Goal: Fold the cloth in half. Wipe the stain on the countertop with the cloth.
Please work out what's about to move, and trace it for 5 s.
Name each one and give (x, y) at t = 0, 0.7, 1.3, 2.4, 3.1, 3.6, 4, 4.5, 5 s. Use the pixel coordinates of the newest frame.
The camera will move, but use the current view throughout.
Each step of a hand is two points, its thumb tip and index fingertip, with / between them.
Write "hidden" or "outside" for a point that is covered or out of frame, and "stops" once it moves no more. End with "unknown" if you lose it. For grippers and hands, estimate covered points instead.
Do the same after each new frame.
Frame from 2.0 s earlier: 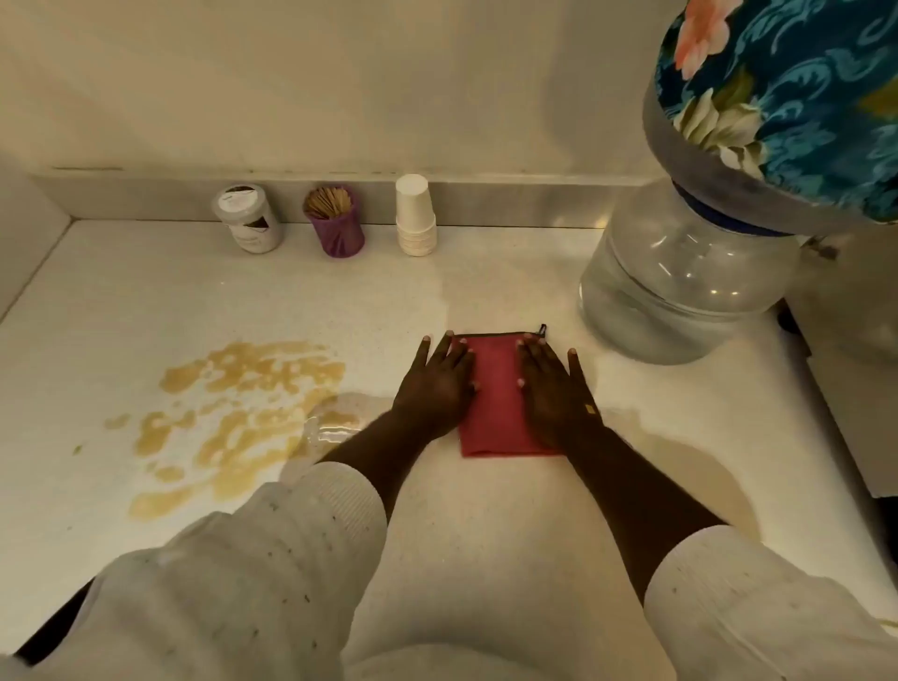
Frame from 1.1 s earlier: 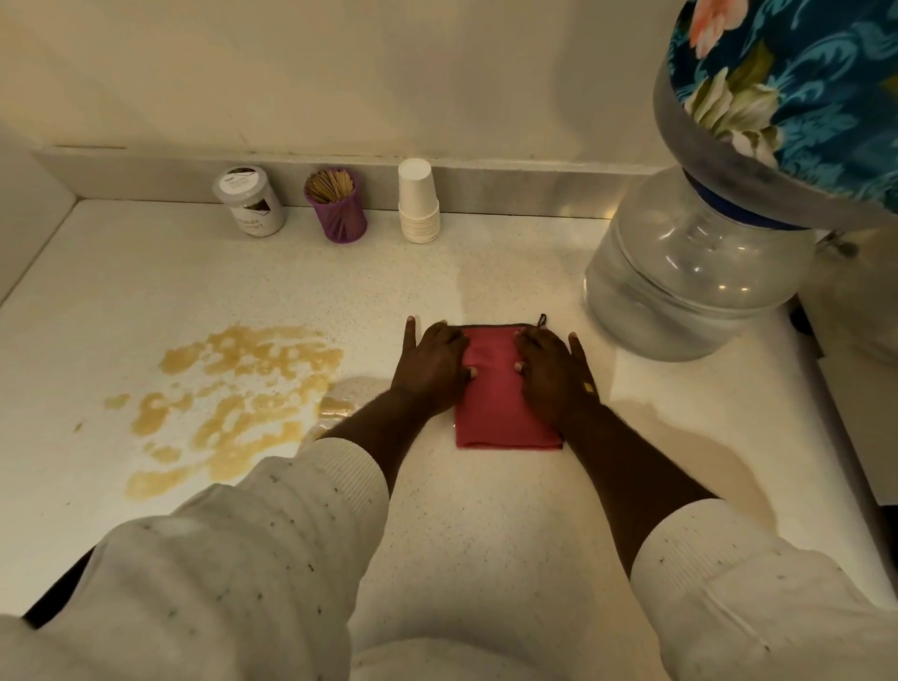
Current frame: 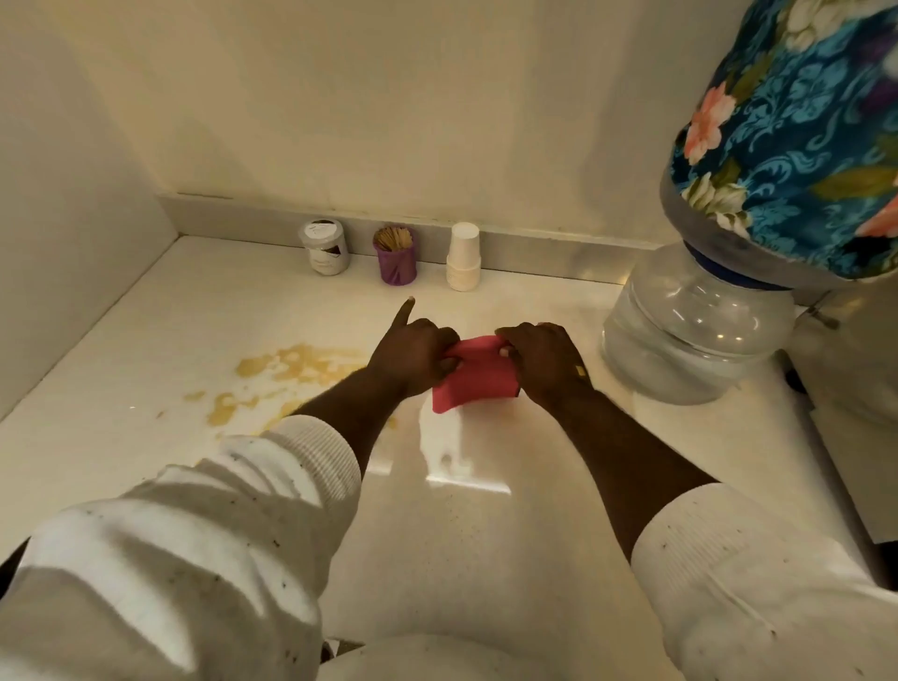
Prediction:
red cloth with dark trim: (477, 372) (308, 353) (295, 404) (307, 420) (337, 362) (327, 408) (357, 440) (379, 367) (336, 420)
left hand: (458, 360)/(452, 344) (283, 359)/(289, 345) (268, 445)/(282, 410) (213, 382)/(219, 348) (216, 360)/(221, 331) stops
right hand: (514, 350)/(503, 336) (342, 357)/(337, 347) (302, 453)/(309, 409) (268, 411)/(303, 375) (313, 351)/(336, 324) (301, 395)/(327, 365) (329, 421)/(360, 391) (355, 356)/(379, 330) (309, 406)/(337, 375)

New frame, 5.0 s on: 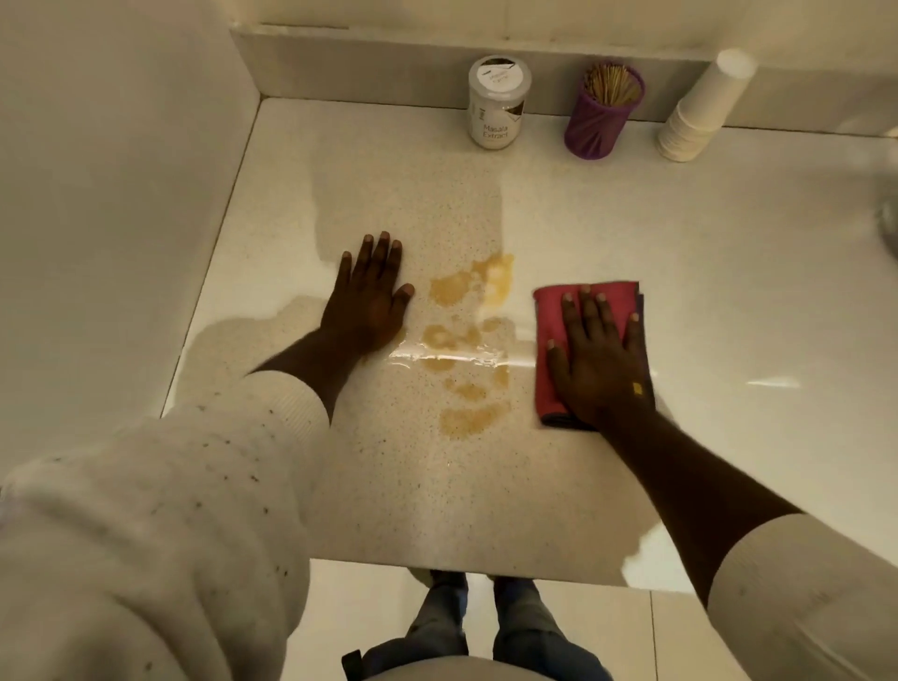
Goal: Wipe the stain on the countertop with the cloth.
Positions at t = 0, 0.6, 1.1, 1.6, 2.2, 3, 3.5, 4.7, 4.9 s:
red cloth with dark trim: (591, 354) (538, 420) (474, 370) (464, 438) (413, 404) (420, 307) (479, 407) (493, 298) (499, 349)
left hand: (405, 287)/(392, 243) (351, 324)/(335, 281) (347, 321)/(327, 276) (342, 325)/(319, 281) (327, 317)/(303, 276) (336, 300)/(317, 261) (361, 300)/(339, 258) (423, 288)/(407, 250) (427, 292)/(408, 252)
right hand: (555, 340)/(575, 296) (496, 411)/(511, 356) (434, 368)/(442, 314) (419, 439)/(424, 381) (363, 412)/(359, 357) (376, 309)/(378, 261) (437, 404)/(437, 350) (453, 301)/(460, 253) (459, 349)/(468, 297)

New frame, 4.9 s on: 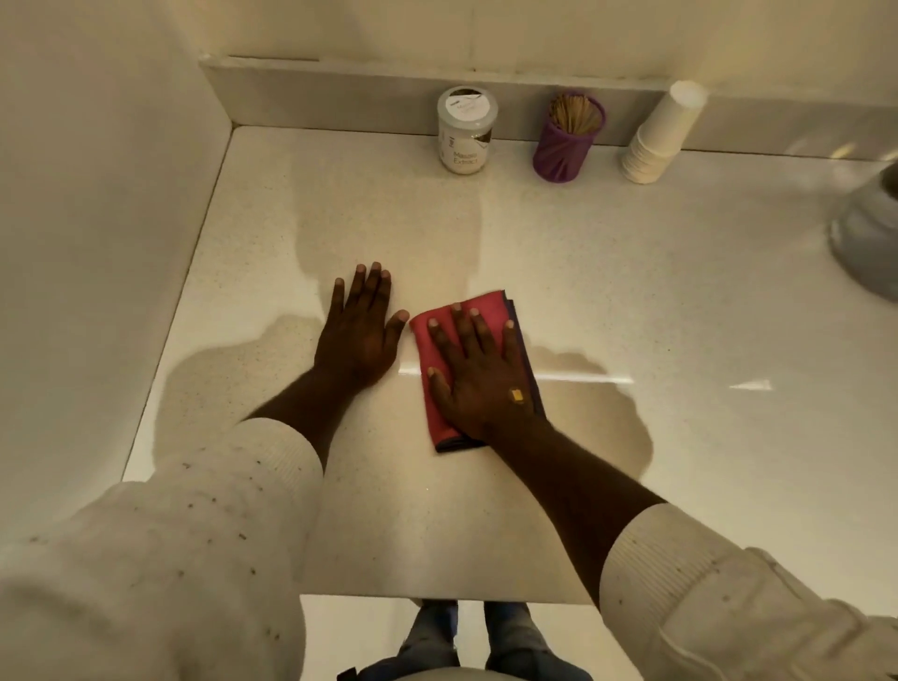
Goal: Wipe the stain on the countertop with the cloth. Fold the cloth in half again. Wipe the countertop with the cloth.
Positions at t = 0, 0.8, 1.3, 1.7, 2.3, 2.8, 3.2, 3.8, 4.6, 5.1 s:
red cloth with dark trim: (476, 371) (500, 421) (507, 351) (526, 320) (516, 402) (515, 393) (523, 370) (477, 322) (501, 461) (362, 399)
left hand: (403, 317)/(384, 276) (453, 364)/(442, 357) (459, 297)/(460, 282) (485, 326)/(479, 312) (491, 409)/(479, 398) (546, 391)/(523, 335) (567, 374)/(540, 318) (513, 327)/(486, 276) (537, 469)/(514, 402) (401, 402)/(372, 348)
right hand: (436, 372)/(444, 321) (513, 360)/(516, 348) (550, 297)/(543, 283) (572, 325)/(564, 309) (543, 425)/(552, 424) (591, 378)/(612, 334) (600, 386)/(624, 340) stops

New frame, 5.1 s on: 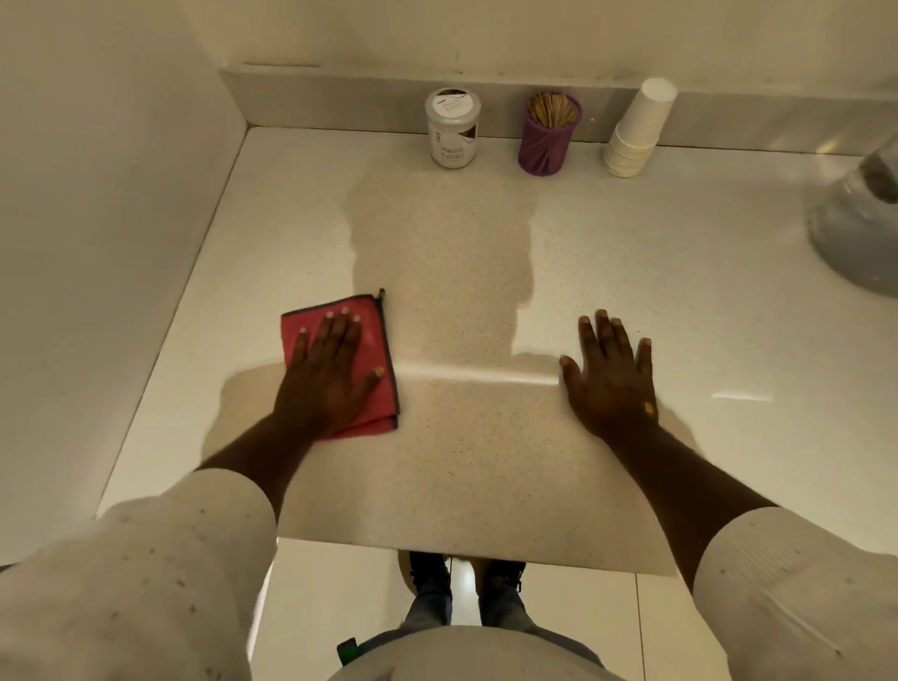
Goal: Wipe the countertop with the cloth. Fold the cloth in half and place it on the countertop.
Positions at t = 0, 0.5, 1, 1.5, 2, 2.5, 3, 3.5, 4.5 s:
red cloth with dark trim: (341, 365) (433, 273) (527, 316) (507, 396) (504, 405) (506, 413) (574, 387) (719, 329) (753, 319)
left hand: (376, 369)/(353, 320) (473, 277)/(449, 237) (563, 332)/(551, 281) (548, 408)/(528, 353) (476, 412)/(465, 381) (471, 407)/(464, 392) (536, 362)/(540, 353) (693, 302)/(684, 299) (717, 363)/(713, 329)
right hand: (570, 360)/(591, 321) (569, 359)/(592, 317) (567, 358)/(591, 318) (559, 372)/(566, 331) (535, 422)/(537, 378) (548, 417)/(546, 396) (639, 396)/(630, 376) (800, 319)/(778, 311) (789, 364)/(781, 319)

